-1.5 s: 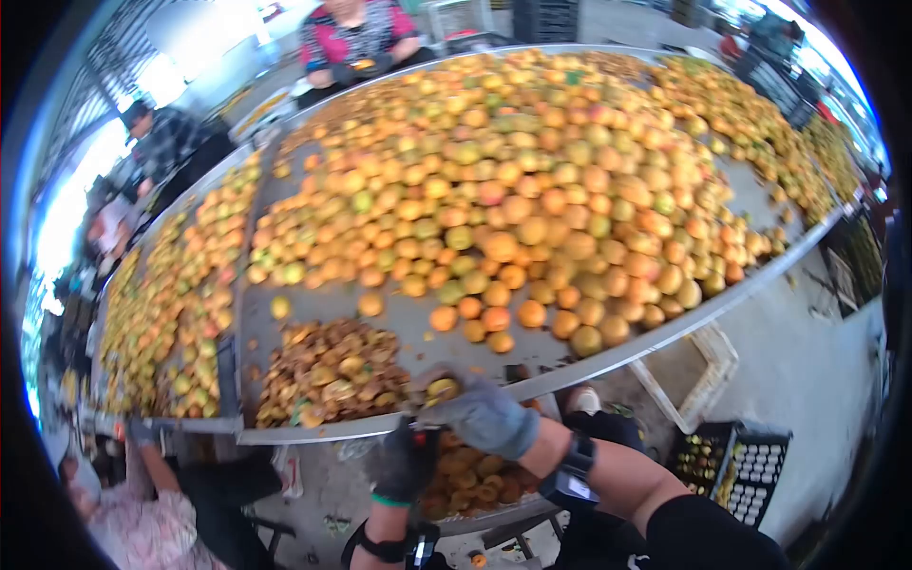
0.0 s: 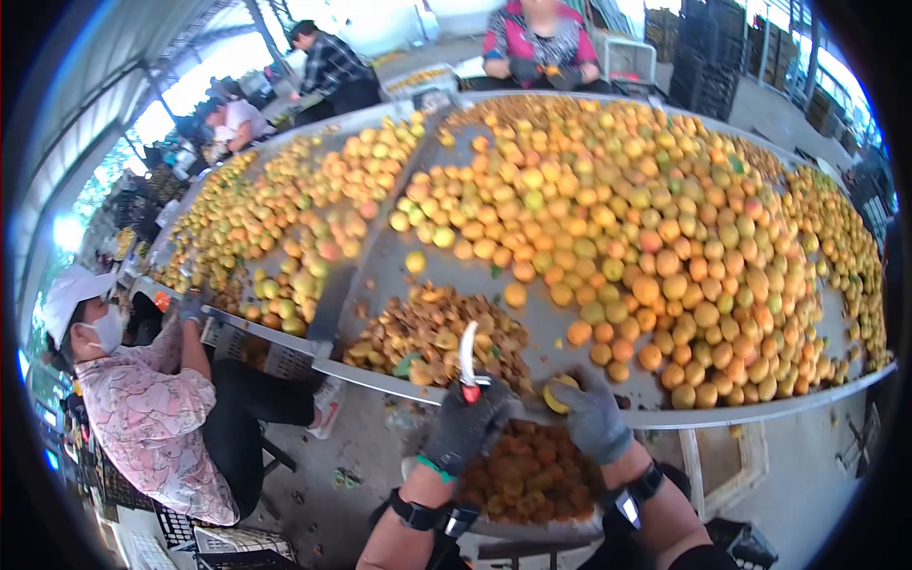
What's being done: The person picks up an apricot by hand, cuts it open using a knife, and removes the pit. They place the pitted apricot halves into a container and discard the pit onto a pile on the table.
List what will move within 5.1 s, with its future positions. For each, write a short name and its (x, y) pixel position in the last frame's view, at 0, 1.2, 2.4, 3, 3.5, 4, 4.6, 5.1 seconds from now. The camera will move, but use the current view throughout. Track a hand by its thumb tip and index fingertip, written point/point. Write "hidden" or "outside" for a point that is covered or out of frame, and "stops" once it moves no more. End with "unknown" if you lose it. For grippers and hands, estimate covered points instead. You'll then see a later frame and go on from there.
red-handled curved knife: (469, 370) (437, 375) (451, 380) (441, 374) (436, 371) (414, 375) (427, 381) (422, 385)
yellow apricot: (560, 393) (571, 380) (579, 372) (540, 431) (532, 425) (524, 417) (516, 433) (502, 442)
left hand: (505, 390)/(499, 391) (475, 389)/(474, 395) (487, 395)/(488, 398) (479, 389)/(479, 396) (476, 379)/(471, 385) (456, 381)/(453, 382) (460, 371)/(459, 366) (430, 371)/(454, 377)
right hand: (558, 385)/(552, 379) (565, 376)/(568, 359) (558, 374)/(566, 364) (532, 408)/(517, 414) (510, 431)/(492, 420) (536, 412)/(512, 391) (494, 448)/(490, 433) (492, 453)/(486, 431)

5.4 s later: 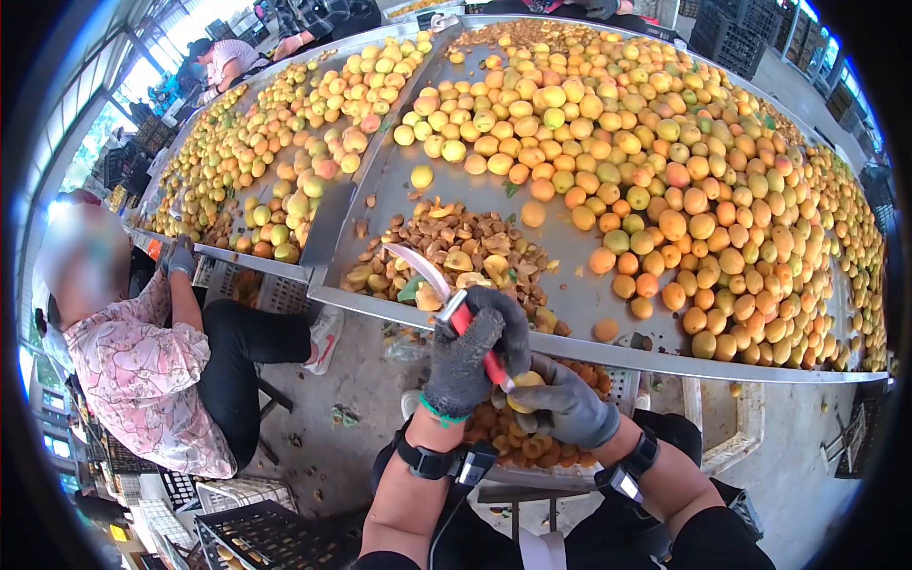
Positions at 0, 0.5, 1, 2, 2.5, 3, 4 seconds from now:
red-handled curved knife: (453, 306) (420, 309) (434, 314) (439, 306) (440, 313) (449, 311) (434, 304)
left hand: (493, 311)/(508, 313) (447, 293)/(474, 298) (476, 305)/(483, 316) (466, 290)/(466, 296) (472, 297)/(475, 302) (455, 287)/(468, 297) (455, 284)/(461, 291)
right hand: (518, 388)/(505, 375) (515, 390)/(502, 362) (524, 378)/(504, 362) (527, 371)/(508, 368) (534, 373)/(516, 372) (551, 374)/(523, 377) (526, 370)/(514, 363)

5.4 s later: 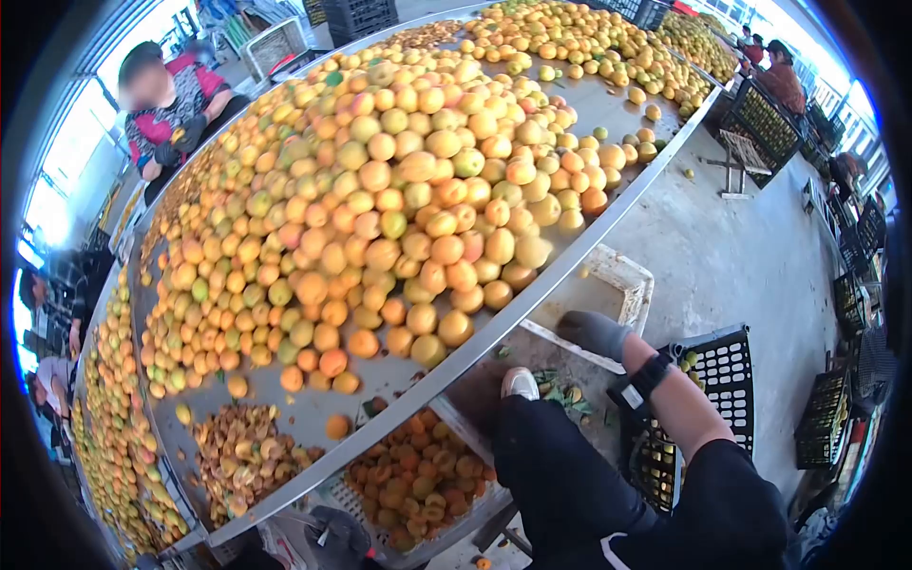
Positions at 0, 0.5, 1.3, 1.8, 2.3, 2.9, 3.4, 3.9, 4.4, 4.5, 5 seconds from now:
red-handled curved knife: (331, 539) hidden hidden outside outside outside (284, 564) (291, 495) (246, 484) (249, 486) (255, 482)
yellow-green apricot: hidden hidden hidden (610, 432) (217, 509) (245, 547) (249, 525) (258, 487) (231, 463) stops
left hand: (330, 528)/(336, 518) (372, 512)/(378, 508) unknown
right hand: (562, 339)/(557, 333) (583, 296)/(586, 282) unknown

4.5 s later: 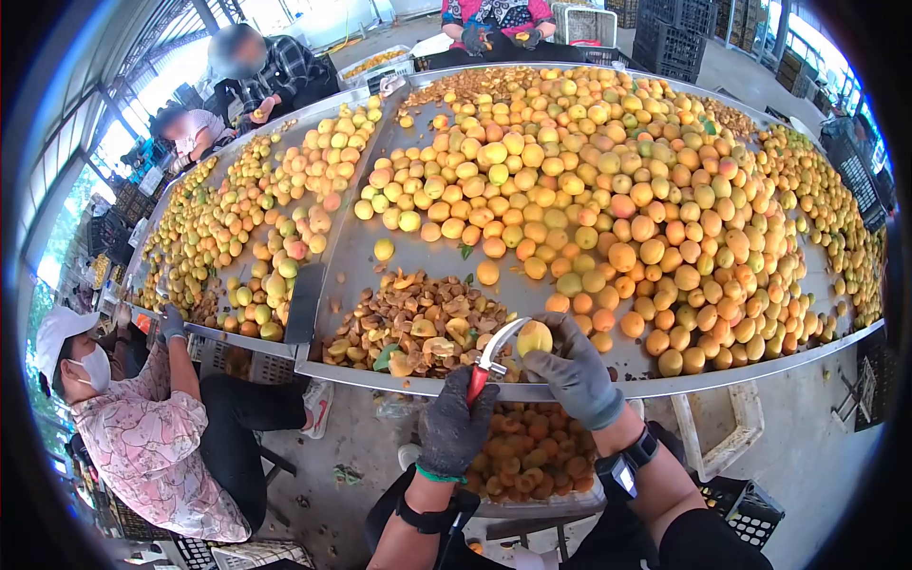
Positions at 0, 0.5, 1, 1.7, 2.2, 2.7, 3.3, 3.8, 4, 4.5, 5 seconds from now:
red-handled curved knife: (484, 365) (498, 366) (505, 377) (504, 383) (509, 387) (510, 388) (505, 389) (506, 390) (502, 385) (499, 378) (498, 377)
left hand: (491, 388)/(473, 374) (504, 391)/(484, 373) (509, 397)/(488, 375) (505, 396)/(488, 381) (510, 401)/(494, 388) (511, 403)/(496, 392) (506, 402)/(491, 395) (501, 402)/(492, 391) (494, 400)/(487, 386) (488, 396)/(480, 378) (487, 387)/(479, 376)
right hand: (529, 357)/(531, 323) (534, 352)/(530, 326) (545, 354)/(537, 322) (548, 353)/(537, 324) (545, 362)/(545, 324) (544, 366)/(546, 324) (546, 368)/(544, 321) (544, 377)/(542, 326) (541, 372)/(540, 324) (532, 373)/(533, 332) (526, 367)/(530, 337)

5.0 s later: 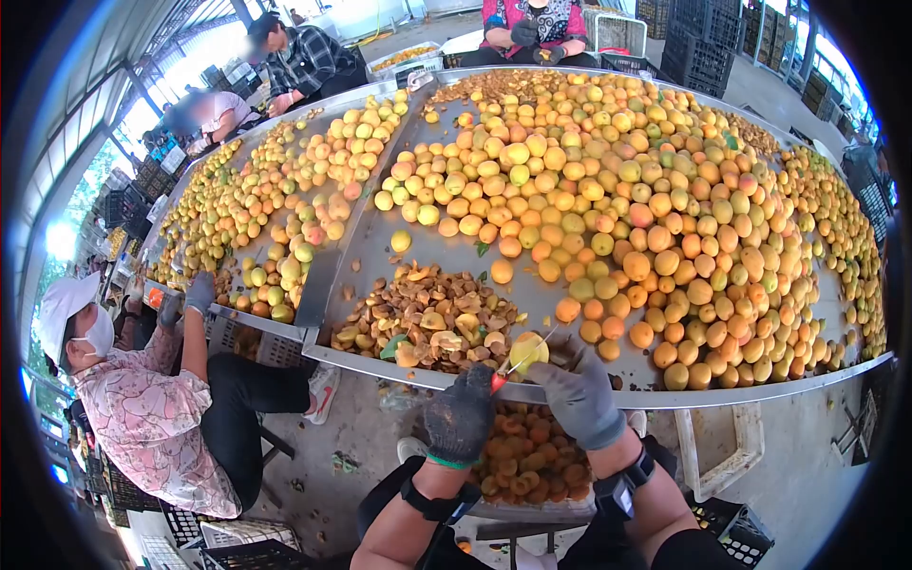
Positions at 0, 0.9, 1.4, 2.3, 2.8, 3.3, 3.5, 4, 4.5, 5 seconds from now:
yellow-green apricot: (529, 352) (531, 345) (523, 351) (516, 353) (524, 352) (521, 357) (526, 356) (527, 358) (530, 370) (527, 381)
left hand: (491, 385)/(484, 372) (488, 382)/(488, 364) (482, 384)/(480, 360) (477, 381)/(474, 356) (484, 380)/(480, 360) (476, 382)/(479, 357) (479, 382)/(481, 359) stops
right hand: (531, 366)/(537, 337) (531, 357)/(532, 334) (530, 353)/(533, 333) (518, 356)/(520, 339) (527, 354)/(531, 339) (533, 349)/(526, 342) (536, 350)/(532, 336) (529, 349)/(523, 342) (539, 354)/(518, 364) (537, 357)/(519, 383)

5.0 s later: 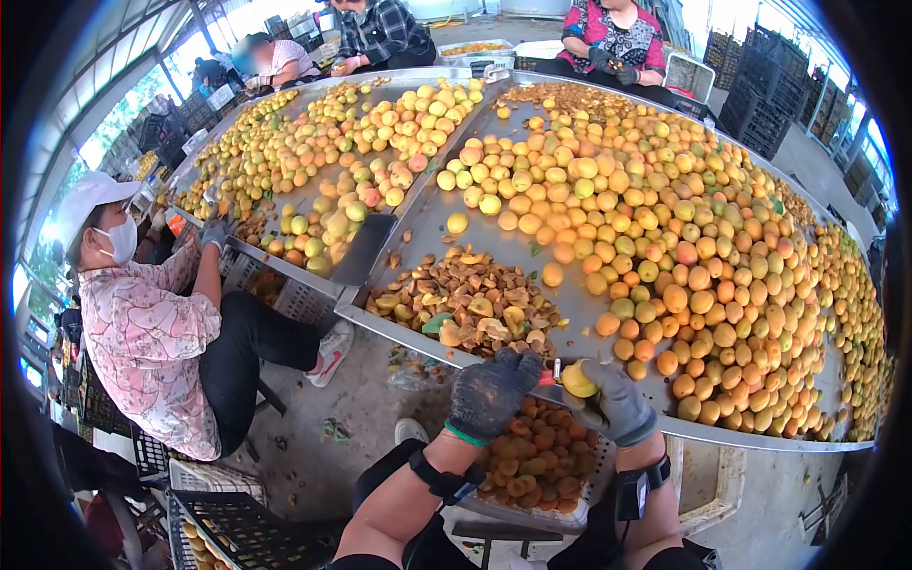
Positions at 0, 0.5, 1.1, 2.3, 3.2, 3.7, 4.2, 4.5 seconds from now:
red-handled curved knife: (556, 375) (554, 373) (550, 372) (451, 315) (524, 342) (515, 336) (543, 357) (564, 369)
yellow-green apricot: (579, 379) (574, 371) (570, 388) (571, 304) (733, 457) (601, 358) (629, 369) (640, 363)
left hand: (519, 377)/(527, 355) (519, 375)/(524, 355) (511, 368)/(515, 350) (458, 341)/(458, 326) (548, 380)/(548, 369) (540, 379)/(539, 354) (559, 397)/(553, 373) (576, 404)/(574, 384)
right hand: (593, 358)/(569, 380) (586, 362)/(568, 359) (576, 376)/(557, 377) (577, 317)/(592, 307) (747, 462)/(742, 434) (598, 371)/(599, 334) (609, 383)/(619, 354) (651, 361)/(632, 345)

